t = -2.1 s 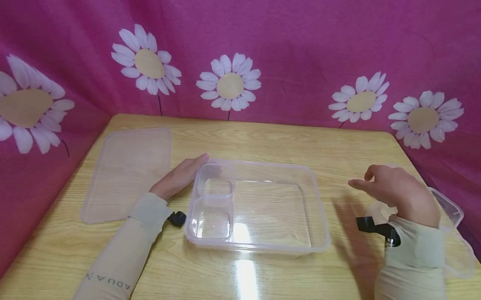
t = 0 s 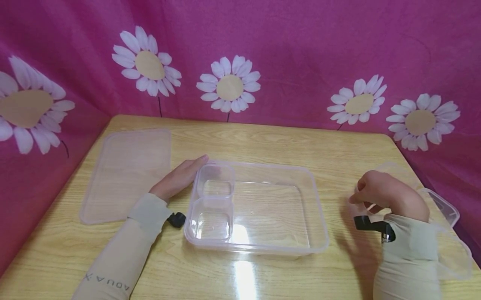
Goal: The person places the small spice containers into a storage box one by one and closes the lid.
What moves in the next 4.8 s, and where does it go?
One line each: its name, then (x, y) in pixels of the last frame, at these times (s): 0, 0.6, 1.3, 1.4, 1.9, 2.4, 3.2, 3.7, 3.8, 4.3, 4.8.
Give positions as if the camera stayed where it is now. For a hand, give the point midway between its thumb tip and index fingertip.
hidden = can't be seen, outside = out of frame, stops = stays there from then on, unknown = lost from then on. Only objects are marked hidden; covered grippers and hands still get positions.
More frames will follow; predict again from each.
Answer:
small clear plastic spice container: (368, 208) (362, 204) (358, 198) (357, 197) (352, 192) (348, 182) (346, 167) (346, 161) (345, 160) (343, 158) (338, 158)
right hand: (351, 199) (343, 198) (340, 196) (340, 196) (340, 193) (338, 185) (337, 175) (336, 171) (336, 170) (335, 171) (329, 172)

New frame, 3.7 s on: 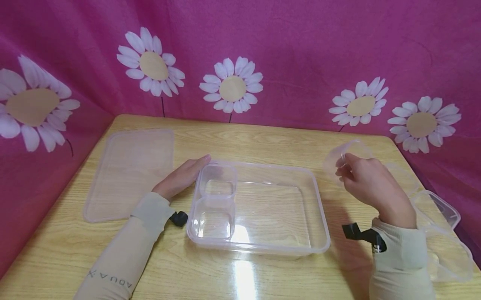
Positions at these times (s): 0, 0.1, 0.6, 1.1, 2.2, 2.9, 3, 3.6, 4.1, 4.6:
small clear plastic spice container: (348, 162) (347, 161) (345, 158) (340, 158) (315, 169) (296, 178) (294, 180) (275, 195) (261, 208) (257, 214)
right hand: (338, 172) (338, 171) (337, 172) (331, 173) (310, 186) (294, 198) (291, 199) (275, 214) (263, 222) (256, 232)

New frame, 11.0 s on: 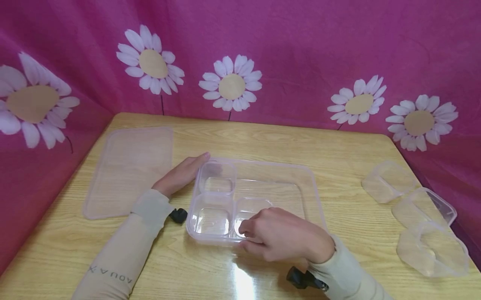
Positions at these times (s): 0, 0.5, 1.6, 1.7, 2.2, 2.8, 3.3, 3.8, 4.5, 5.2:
right hand: (252, 239) (251, 233) (283, 190) (286, 186) (300, 169) (320, 157) (333, 156) (342, 160) (351, 162) (354, 163)

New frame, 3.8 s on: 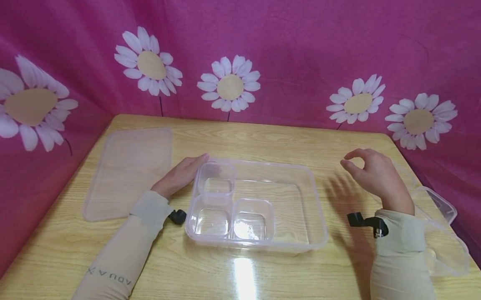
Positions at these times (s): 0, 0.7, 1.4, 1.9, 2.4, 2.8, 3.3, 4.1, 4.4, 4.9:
small clear plastic spice container: (395, 181) (395, 181) (395, 181) (395, 181) (395, 181) (395, 181) (385, 183) (381, 181) (379, 181) (375, 179)
right hand: (341, 160) (350, 161) (353, 163) (357, 160) (369, 165) (369, 172) (364, 178) (362, 180) (363, 177) (359, 181)

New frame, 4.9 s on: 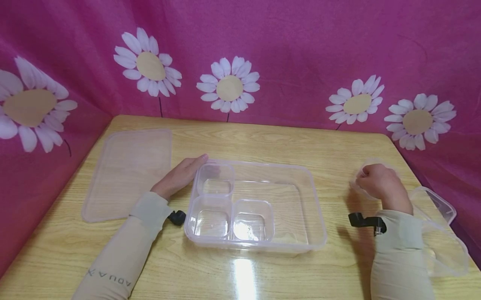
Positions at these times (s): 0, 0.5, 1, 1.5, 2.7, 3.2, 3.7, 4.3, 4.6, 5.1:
small clear plastic spice container: (374, 179) (367, 177) (356, 173) (348, 163) (318, 151) (301, 156) (288, 165) (275, 176) (270, 180) (262, 183)
right hand: (358, 182) (352, 179) (346, 173) (338, 163) (307, 162) (293, 168) (279, 178) (266, 188) (262, 192) (255, 191)

